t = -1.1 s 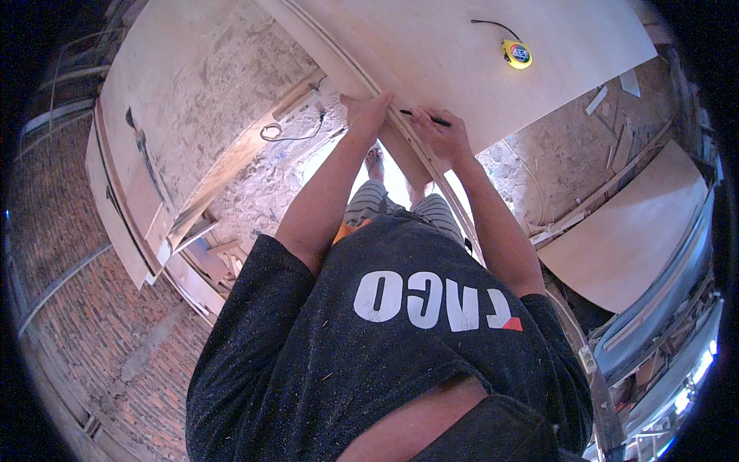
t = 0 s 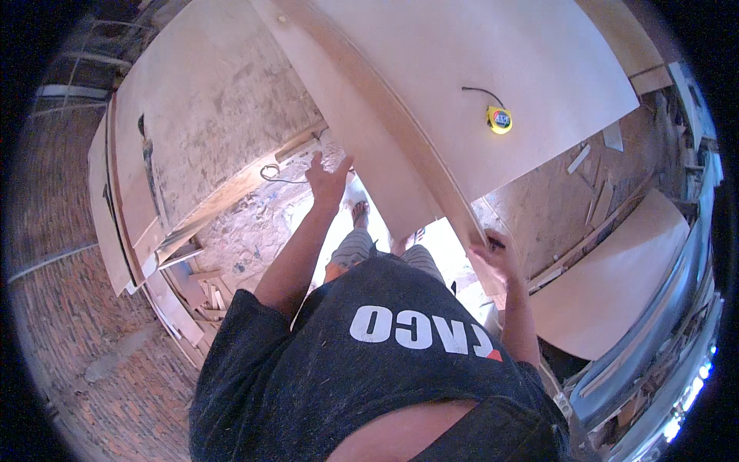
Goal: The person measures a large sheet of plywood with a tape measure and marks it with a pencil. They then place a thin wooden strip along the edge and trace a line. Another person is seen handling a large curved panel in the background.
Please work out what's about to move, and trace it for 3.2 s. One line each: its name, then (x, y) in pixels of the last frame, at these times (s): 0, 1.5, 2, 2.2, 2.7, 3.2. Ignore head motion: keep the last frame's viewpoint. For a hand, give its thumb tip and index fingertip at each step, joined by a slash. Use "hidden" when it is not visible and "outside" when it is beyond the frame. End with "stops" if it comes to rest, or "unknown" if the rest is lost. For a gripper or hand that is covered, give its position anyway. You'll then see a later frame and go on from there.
yellow tape measure: (499, 119) (499, 119) (499, 119) (499, 119) (491, 117) (518, 155)
black pencil: (495, 243) (369, 214) (514, 158) (534, 133) (502, 98) hidden
long thin wooden strip: (398, 144) (267, 88) (258, 84) (259, 79) (261, 78) (256, 91)
left hand: (352, 159)/(318, 154) (320, 191)/(346, 186) (320, 208)/(314, 208) (329, 211)/(296, 214) (326, 219)/(305, 214) (309, 225)/(322, 220)
right hand: (469, 248)/(475, 238) (344, 238)/(356, 206) (492, 163)/(510, 144) (511, 139)/(528, 120) (481, 124)/(490, 102) (517, 137)/(517, 132)

